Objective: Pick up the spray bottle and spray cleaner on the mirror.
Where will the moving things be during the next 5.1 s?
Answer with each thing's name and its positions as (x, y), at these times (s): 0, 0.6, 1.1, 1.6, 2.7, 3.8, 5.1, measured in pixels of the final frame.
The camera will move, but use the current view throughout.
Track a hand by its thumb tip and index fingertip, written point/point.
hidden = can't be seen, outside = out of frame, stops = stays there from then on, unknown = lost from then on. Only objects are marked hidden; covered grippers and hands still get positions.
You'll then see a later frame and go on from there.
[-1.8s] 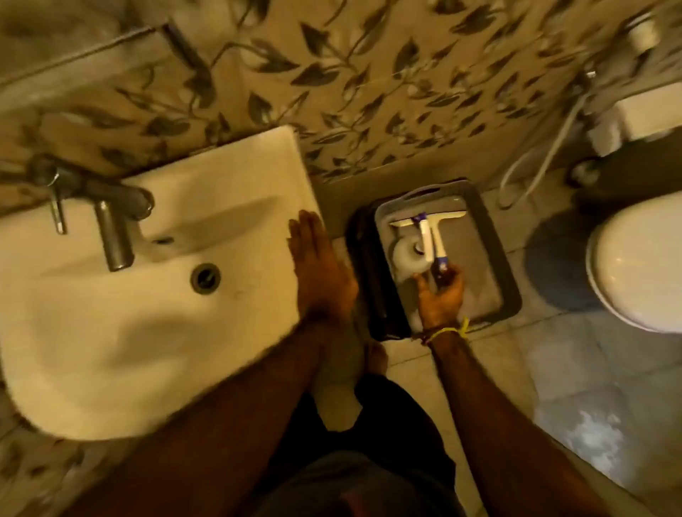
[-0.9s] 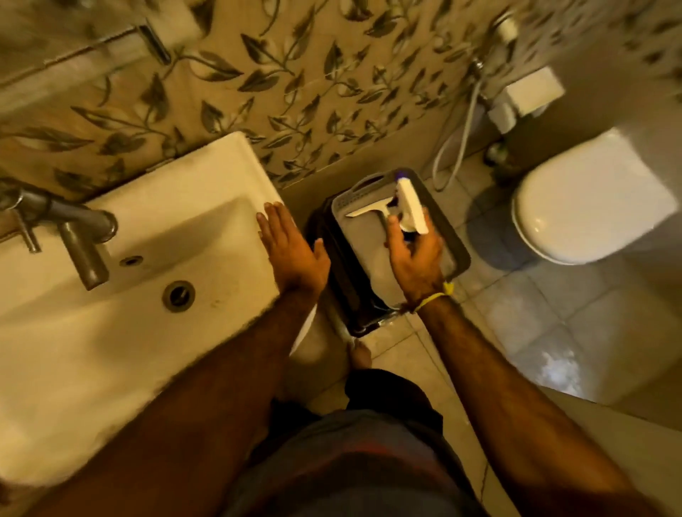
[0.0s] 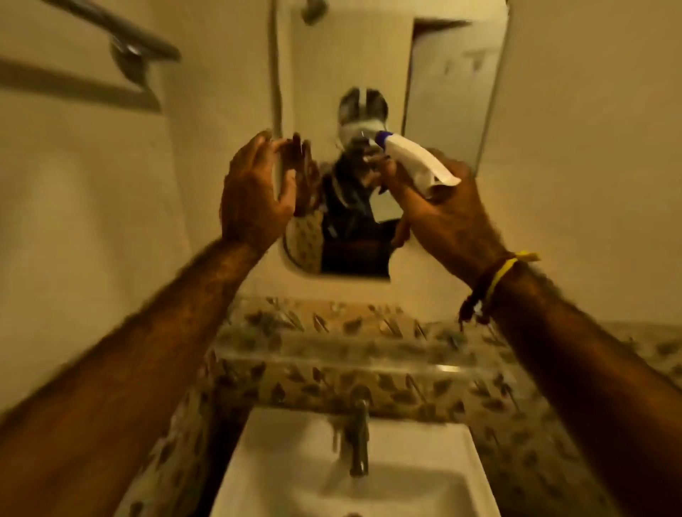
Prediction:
white spray bottle with blue nozzle: (426, 235) (408, 143) (513, 111) (515, 145) (482, 182) (456, 231) (446, 275)
left hand: (292, 173)/(280, 142) (312, 118)/(260, 84) (320, 97)/(267, 87) (324, 134)/(275, 91) (320, 146)/(278, 110) (305, 180)/(275, 150) (307, 191)/(281, 156)
right hand: (390, 170)/(388, 150) (359, 62)/(360, 68) (486, 1)/(487, 9) (492, 60)/(494, 59) (477, 89)/(487, 80) (449, 162)/(455, 160) (428, 215)/(436, 214)

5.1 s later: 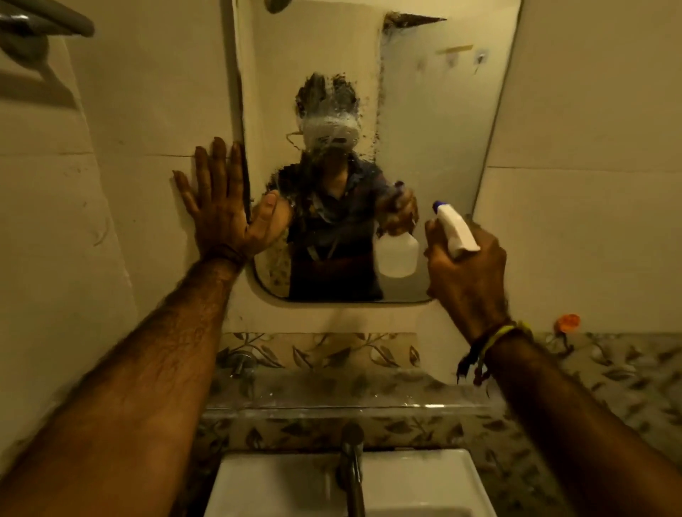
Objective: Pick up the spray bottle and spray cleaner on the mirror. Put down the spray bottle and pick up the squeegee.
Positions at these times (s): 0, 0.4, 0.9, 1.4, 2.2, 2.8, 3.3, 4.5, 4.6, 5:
white spray bottle with blue nozzle: (453, 296) (459, 344) (367, 375) (435, 389) outside outside outside outside stops
left hand: (270, 192)/(232, 148) (265, 210)/(229, 175) (253, 229)/(220, 194) (258, 221)/(226, 192) (515, 511)/(506, 477) outside outside outside outside outside
right hand: (428, 222)/(435, 219) (436, 266)/(441, 272) (318, 312)/(329, 317) (403, 302)/(408, 311) (661, 505)/(649, 502) outside outside outside outside outside

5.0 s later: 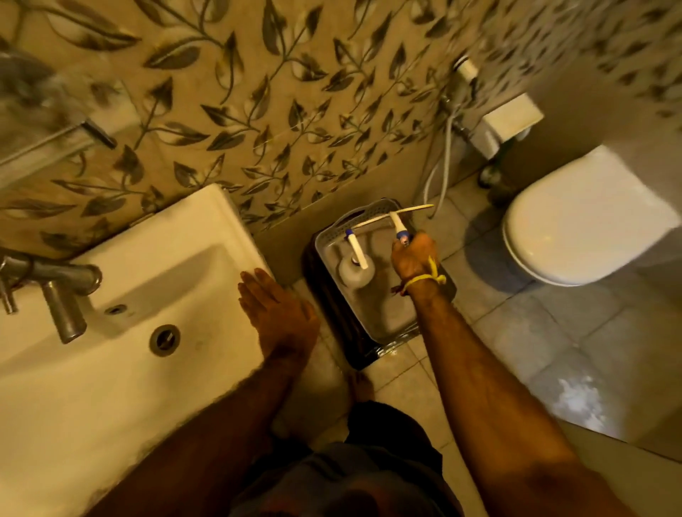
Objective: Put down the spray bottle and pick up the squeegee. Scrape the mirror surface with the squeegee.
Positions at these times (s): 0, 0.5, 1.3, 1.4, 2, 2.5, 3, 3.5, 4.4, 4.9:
white squeegee with blue grip: (399, 224) (355, 158) hidden hidden hidden hidden hidden hidden hidden hidden
left hand: (308, 302)/(259, 275) (228, 296)/(214, 258) unknown
right hand: (400, 239)/(406, 245) (315, 216)/(335, 206) unknown

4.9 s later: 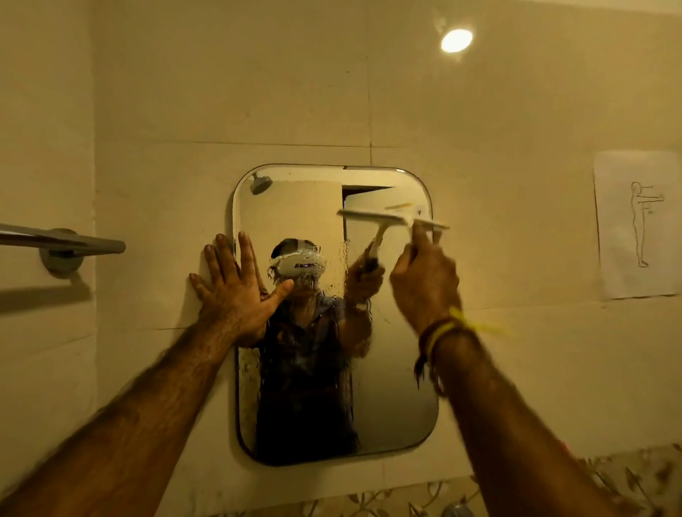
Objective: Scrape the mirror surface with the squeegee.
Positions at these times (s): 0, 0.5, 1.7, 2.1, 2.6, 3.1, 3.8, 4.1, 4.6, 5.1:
white squeegee with blue grip: (413, 229) (381, 272) (312, 276) (272, 260) (290, 296) (329, 316) (386, 271) (398, 302) (434, 301) (393, 302)
left hand: (293, 284)/(239, 234) (280, 283)/(236, 237) (247, 319)/(218, 272) (246, 337)/(203, 283) (265, 349)/(204, 286) (295, 357)/(232, 286) (304, 352)/(238, 293) (300, 359)/(239, 296) (299, 354)/(242, 300) (277, 377)/(241, 318)
right hand: (407, 244)/(413, 217) (374, 290)/(378, 263) (315, 311)/(319, 264) (277, 298)/(277, 250) (302, 336)/(303, 289) (339, 361)/(344, 315) (382, 297)/(394, 260) (397, 330)/(407, 291) (430, 316)/(436, 291) (386, 325)/(404, 294)

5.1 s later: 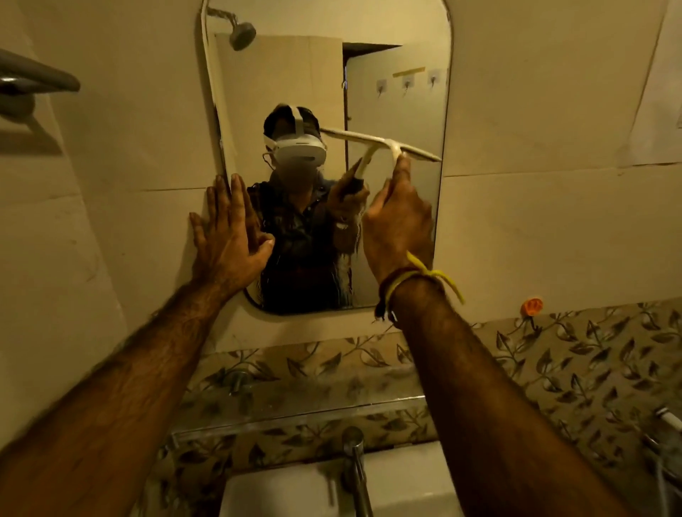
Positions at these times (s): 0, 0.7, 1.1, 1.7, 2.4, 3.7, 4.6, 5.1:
white squeegee with blue grip: (396, 156) (311, 179) (271, 206) (284, 167) (353, 228) (382, 261) (266, 237) (279, 286)
left hand: (276, 241)/(232, 179) (252, 247)/(214, 174) (240, 272)/(188, 197) (272, 277)/(194, 202) (288, 263)/(201, 205) (303, 305)/(226, 239) (267, 305)/(183, 241) (258, 319)/(180, 242)
right hand: (387, 181)/(409, 147) (319, 220)/(327, 170) (287, 255)/(284, 201) (294, 213)/(292, 164) (354, 273)/(367, 232) (375, 296)/(394, 262) (279, 287)/(273, 241) (301, 335)/(291, 295)

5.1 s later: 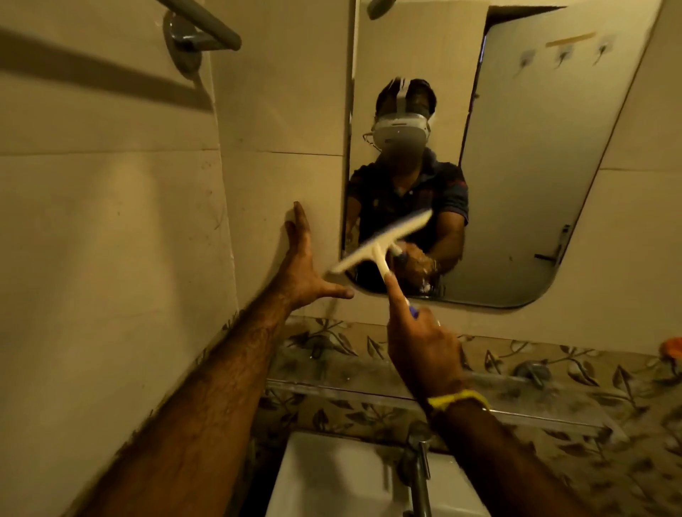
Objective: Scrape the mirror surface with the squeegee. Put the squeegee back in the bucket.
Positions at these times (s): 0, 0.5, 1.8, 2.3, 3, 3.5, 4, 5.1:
white squeegee with blue grip: (383, 263) (416, 294) (581, 255) (492, 306) (344, 266) (391, 59) (419, 189) (477, 322)
left hand: (355, 292)/(295, 205) (374, 305)/(313, 215) (401, 313)/(336, 230) (342, 302)/(334, 224) (296, 282)/(292, 202) (310, 201)/(285, 123) (335, 229)/(298, 154) (375, 305)/(380, 239)
right hand: (396, 317)/(394, 275) (428, 352)/(431, 309) (570, 283)/(599, 255) (481, 316)/(504, 304) (351, 285)/(340, 276) (396, 78)/(397, 43) (413, 246)/(427, 194) (469, 356)/(487, 317)

